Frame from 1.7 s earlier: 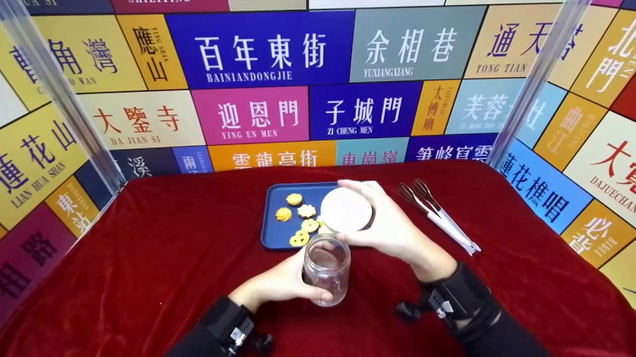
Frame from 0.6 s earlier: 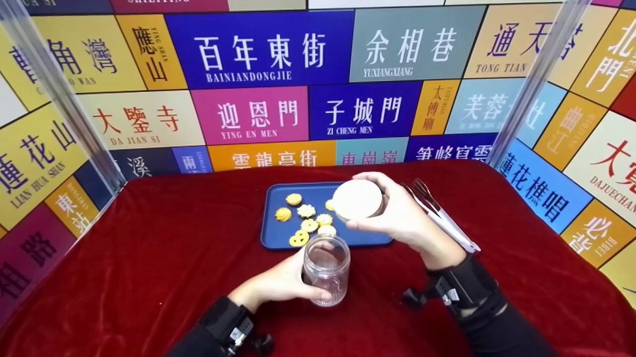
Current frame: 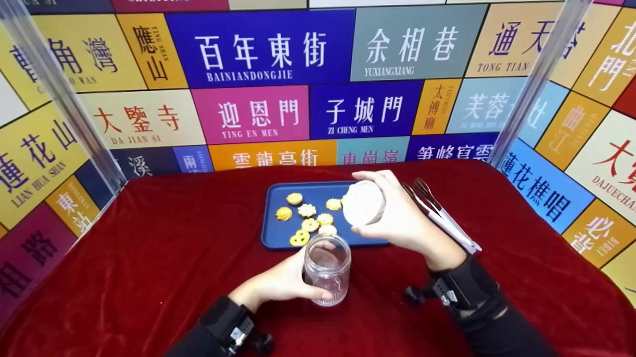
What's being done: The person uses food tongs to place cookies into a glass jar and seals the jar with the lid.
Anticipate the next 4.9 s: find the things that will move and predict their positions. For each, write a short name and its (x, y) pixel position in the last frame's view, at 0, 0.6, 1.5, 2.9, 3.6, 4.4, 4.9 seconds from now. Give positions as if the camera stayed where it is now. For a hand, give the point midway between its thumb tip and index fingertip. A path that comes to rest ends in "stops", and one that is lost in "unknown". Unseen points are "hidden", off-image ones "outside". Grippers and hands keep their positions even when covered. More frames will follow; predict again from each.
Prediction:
white round jar lid: (364, 203) (368, 226) (375, 276) (382, 279) stops
metal food tongs: (439, 214) (439, 214) (439, 214) (437, 212) (439, 209) (418, 203) (404, 211)
right hand: (359, 198) (366, 228) (381, 275) (441, 213) (444, 211) (419, 203) (406, 210)

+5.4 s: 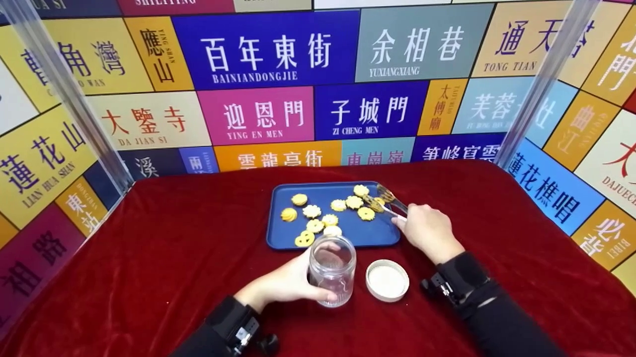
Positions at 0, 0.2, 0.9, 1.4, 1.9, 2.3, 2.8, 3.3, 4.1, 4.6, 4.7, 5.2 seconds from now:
metal food tongs: (403, 213) (403, 213) (401, 209) (406, 210) (414, 205) (419, 198) (417, 184) (409, 186) (394, 235) stops
pretzel-shaped cookie: (376, 204) (377, 203) (376, 196) (377, 192) (377, 187) (377, 179) (370, 165) (348, 167) (327, 242) (326, 245) (326, 245) (336, 295)
right hand: (408, 215) (406, 215) (406, 211) (411, 209) (418, 205) (420, 199) (421, 187) (417, 194) (402, 239) stops

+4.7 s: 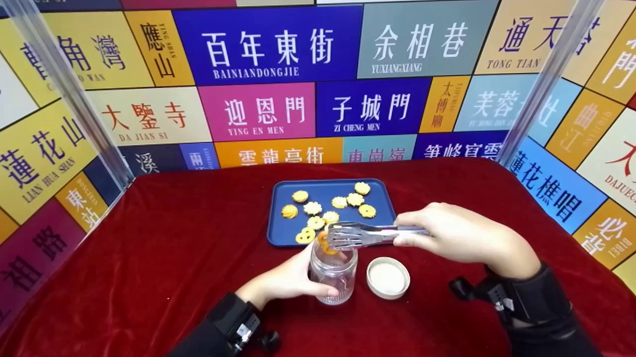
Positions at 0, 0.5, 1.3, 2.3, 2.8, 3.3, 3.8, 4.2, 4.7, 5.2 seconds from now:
metal food tongs: (394, 234) (394, 232) (403, 200) (404, 210) (401, 218) (401, 219) (405, 218) (406, 209) (405, 199) (405, 196)
pretzel-shaped cookie: (327, 242) (337, 293) stops
round ring cookie: (367, 210) (367, 210) (367, 210) (367, 210) (367, 210) (370, 209) (374, 209) (372, 201) (369, 189) (360, 182)
right hand: (402, 239) (405, 238) (407, 204) (408, 215) (404, 220) (403, 221) (408, 221) (411, 215) (411, 206) (410, 202)

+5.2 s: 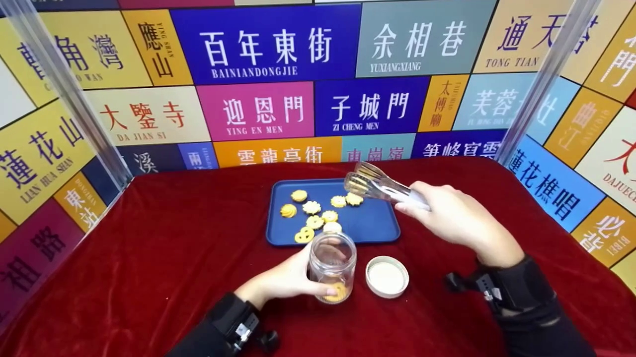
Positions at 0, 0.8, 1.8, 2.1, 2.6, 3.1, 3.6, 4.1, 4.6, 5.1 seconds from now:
metal food tongs: (403, 195) (393, 228) (389, 238) (390, 235) (398, 204) (408, 196) (398, 210) (390, 211) (383, 208) (397, 216)
round ring cookie: (359, 181) (336, 226) (339, 286) stops
right hand: (408, 201) (398, 236) (398, 249) (396, 244) (400, 211) (411, 200) (403, 215) (393, 213) (388, 205) (400, 218)

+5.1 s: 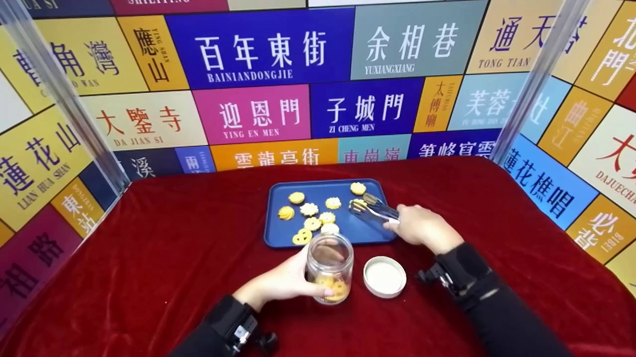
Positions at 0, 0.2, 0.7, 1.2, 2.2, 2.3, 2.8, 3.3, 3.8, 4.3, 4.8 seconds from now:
metal food tongs: (394, 216) (393, 216) (389, 215) (390, 213) (397, 195) (396, 194) (395, 205) (384, 235) (384, 238) (384, 236) (387, 221)
flower-shaped cookie: (359, 205) (360, 206) (360, 205) (360, 203) (354, 182) (350, 181) (340, 192) (330, 233) (331, 239) (336, 283) (336, 283)
right hand: (396, 218) (397, 219) (392, 215) (393, 216) (399, 201) (398, 201) (396, 212) (391, 243) (394, 246) (391, 245) (392, 229)

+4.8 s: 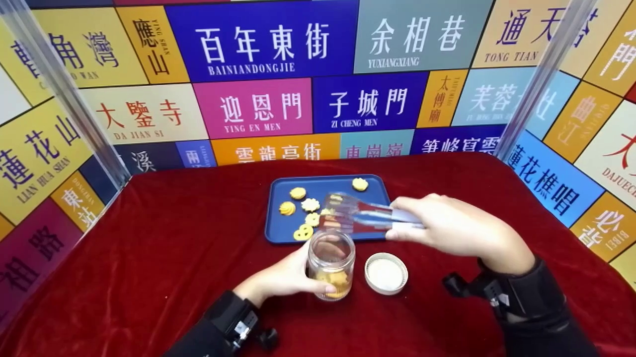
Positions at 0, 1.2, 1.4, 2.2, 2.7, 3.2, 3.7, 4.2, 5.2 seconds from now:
metal food tongs: (390, 217) (390, 201) (389, 197) (385, 197) (394, 200) (394, 192) (396, 189) (399, 186) (384, 226)
flower-shaped cookie: (360, 183) (360, 183) (360, 183) (366, 182) (367, 188) (362, 182) (360, 175) (353, 171) (325, 217)
right hand: (395, 226) (396, 200) (393, 196) (390, 195) (396, 201) (397, 198) (400, 196) (402, 193) (392, 234)

